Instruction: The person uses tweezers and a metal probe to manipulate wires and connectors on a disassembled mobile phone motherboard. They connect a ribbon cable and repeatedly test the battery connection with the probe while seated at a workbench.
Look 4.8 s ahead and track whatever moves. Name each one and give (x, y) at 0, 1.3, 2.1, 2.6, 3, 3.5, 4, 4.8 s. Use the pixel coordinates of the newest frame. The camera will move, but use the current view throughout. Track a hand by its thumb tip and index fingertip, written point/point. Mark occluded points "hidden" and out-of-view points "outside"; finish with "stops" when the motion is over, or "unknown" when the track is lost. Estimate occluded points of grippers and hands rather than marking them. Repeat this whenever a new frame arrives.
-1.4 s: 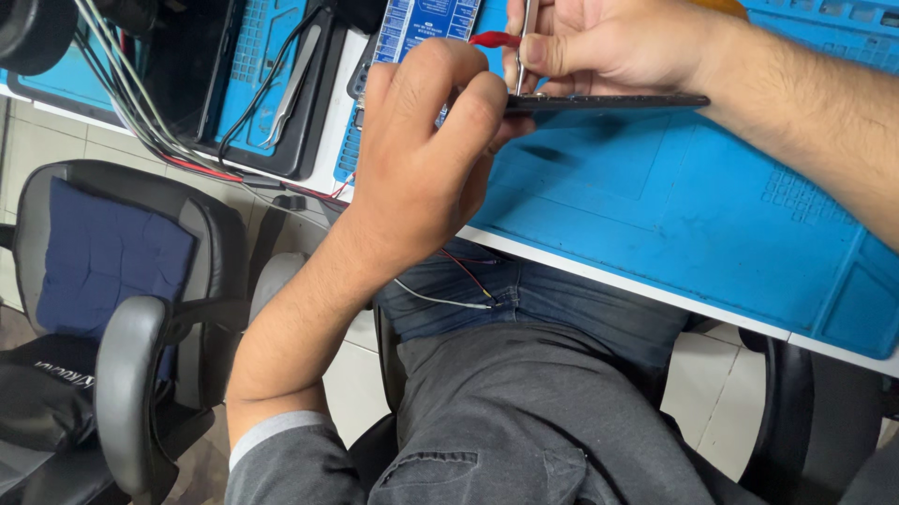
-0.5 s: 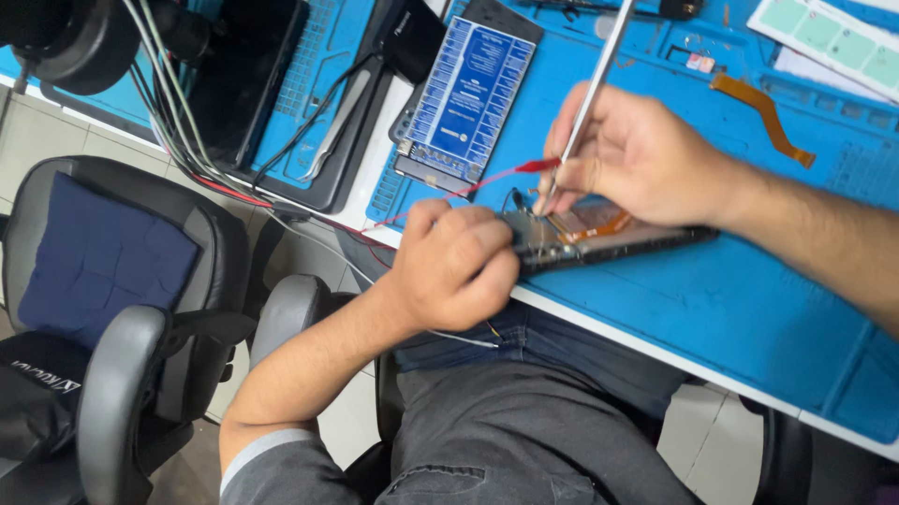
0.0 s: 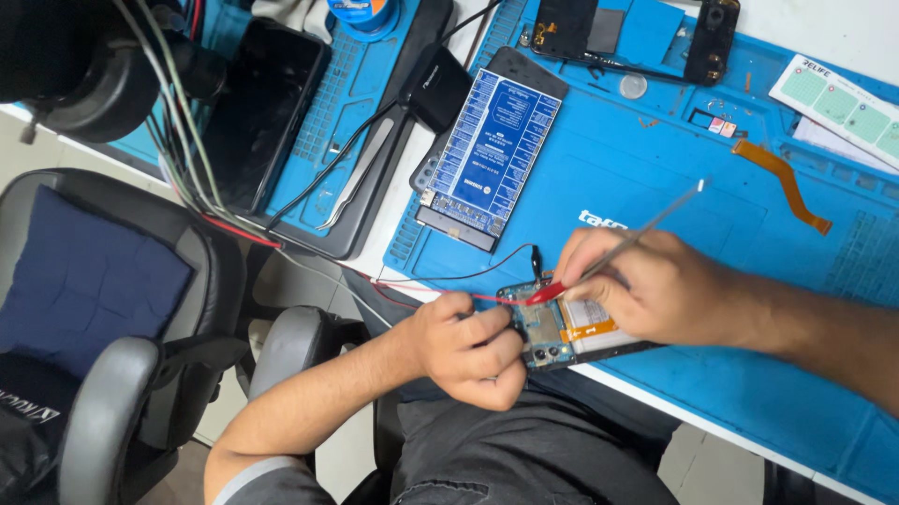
opened mobile phone: (583, 323) (575, 329) (566, 337) (560, 350) (594, 342) stops
long straight metal tweezers: (629, 241) (646, 258) (657, 279) (683, 268) (705, 259) (635, 261) (654, 263) (695, 268)
red alligator clip lead: (545, 293) (545, 305) (585, 309) (674, 251) (596, 304) (557, 313) (566, 312) (568, 317)
left hand: (513, 356)/(510, 363) (508, 362)/(508, 368) (509, 363)/(509, 372) (510, 369)/(510, 380) (529, 373)/(533, 387) (530, 370)/(530, 379) (530, 370)/(528, 379) (527, 359)/(525, 368)
right hand: (578, 286)/(576, 273) (576, 303)/(574, 290) (613, 295)/(609, 290) (672, 242)/(655, 253) (632, 296)/(626, 286) (592, 303)/(586, 296) (596, 305)/(593, 298) (595, 300)/(601, 289)

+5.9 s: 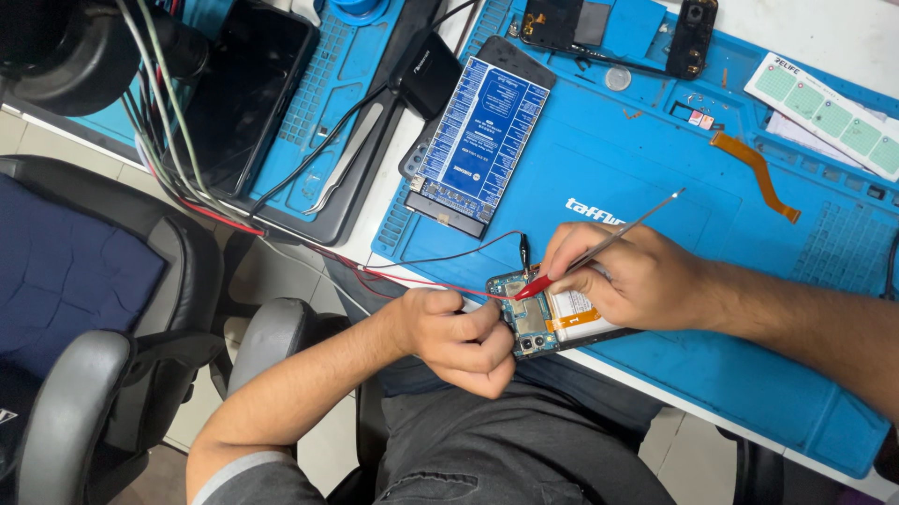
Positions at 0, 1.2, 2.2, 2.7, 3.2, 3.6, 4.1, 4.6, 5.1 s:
long straight metal tweezers: (621, 233) (617, 234) (619, 233) (621, 232) (622, 232) (621, 233) (633, 233) (574, 228) (563, 187)
red alligator clip lead: (532, 288) (532, 287) (534, 286) (534, 287) (534, 286) (533, 286) (536, 283) (540, 256) (548, 245)
left hand: (499, 344)/(500, 354) (500, 343)/(502, 351) (501, 342)/(502, 352) (502, 342)/(503, 351) (501, 341)/(502, 351) (503, 342)/(502, 350) (500, 343)/(502, 350) (504, 333)/(500, 337) (490, 340)/(498, 331)
right hand: (562, 278)/(558, 273) (562, 278)/(557, 272) (562, 276)/(558, 271) (562, 278)/(559, 273) (561, 278)/(558, 274) (561, 279)/(559, 274) (562, 276)/(564, 266) (565, 262)/(561, 248) (574, 248)/(559, 221)

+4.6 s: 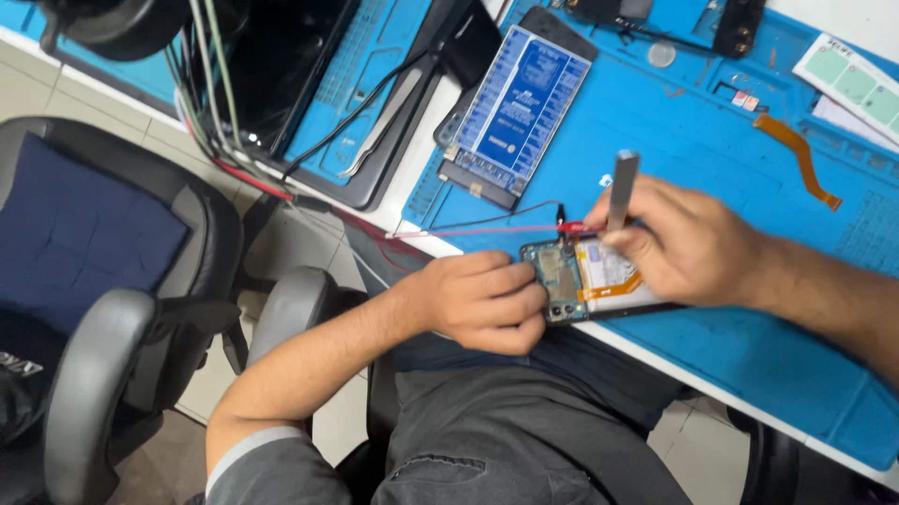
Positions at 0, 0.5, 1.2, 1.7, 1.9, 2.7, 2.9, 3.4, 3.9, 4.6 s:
opened mobile phone: (601, 276) (609, 279) (613, 311) (613, 311) (613, 311) (618, 297) (634, 296) (695, 305) (685, 307) (668, 309)
long straight metal tweezers: (620, 194) (610, 158) (578, 243) (683, 140) (668, 123) (714, 144) (731, 151) (784, 176) stops
red alligator clip lead: (573, 227) (584, 215) (553, 246) (437, 245) (414, 226) hidden hidden hidden hidden hidden
left hand: (531, 308)/(528, 311) (515, 315)/(525, 306) (544, 254)/(549, 234) (428, 257)/(441, 231) (390, 257)/(410, 230) (556, 227)/(571, 203) (594, 203)/(576, 189) (597, 229)/(570, 219) (596, 223)/(575, 216) (594, 206)/(568, 201)
right hand: (601, 234)/(596, 219) (613, 219)/(599, 189) (569, 251)/(565, 240) (684, 145)/(681, 128) (703, 133)/(709, 118) (620, 315)/(610, 225) (627, 311)/(620, 224) (634, 304)/(632, 233) (628, 305)/(627, 234) (629, 316)/(614, 224)

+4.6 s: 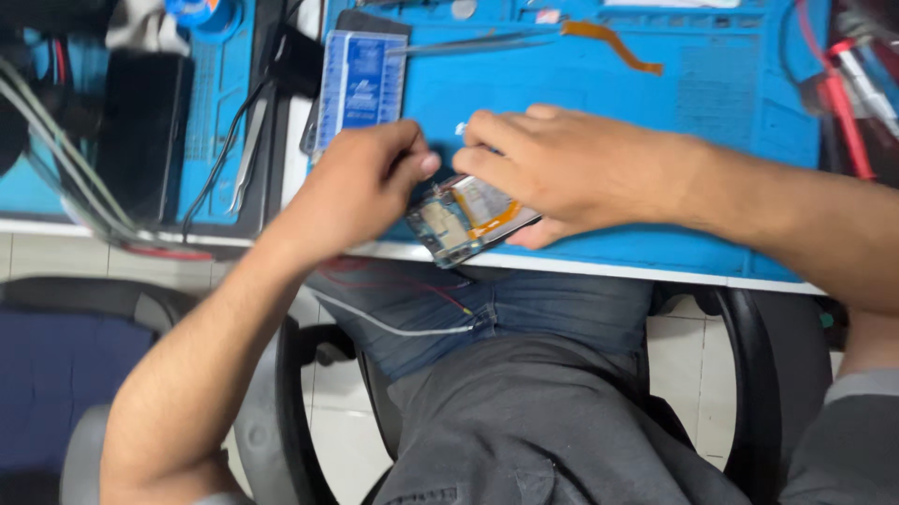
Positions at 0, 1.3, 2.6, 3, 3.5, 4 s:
opened mobile phone: (485, 208) (580, 139) (603, 109) (575, 132) (579, 143) (527, 165)
left hand: (436, 152)/(417, 159) (448, 400)/(469, 379) (538, 180)/(542, 92) (520, 188)/(526, 120) (531, 218)/(486, 104) (522, 193)/(477, 107)
right hand: (533, 243)/(464, 162) (566, 195)/(599, 88) (629, 206)/(634, 102) (612, 208)/(610, 128) (828, 148)/(883, 115) (798, 96)/(808, 76)

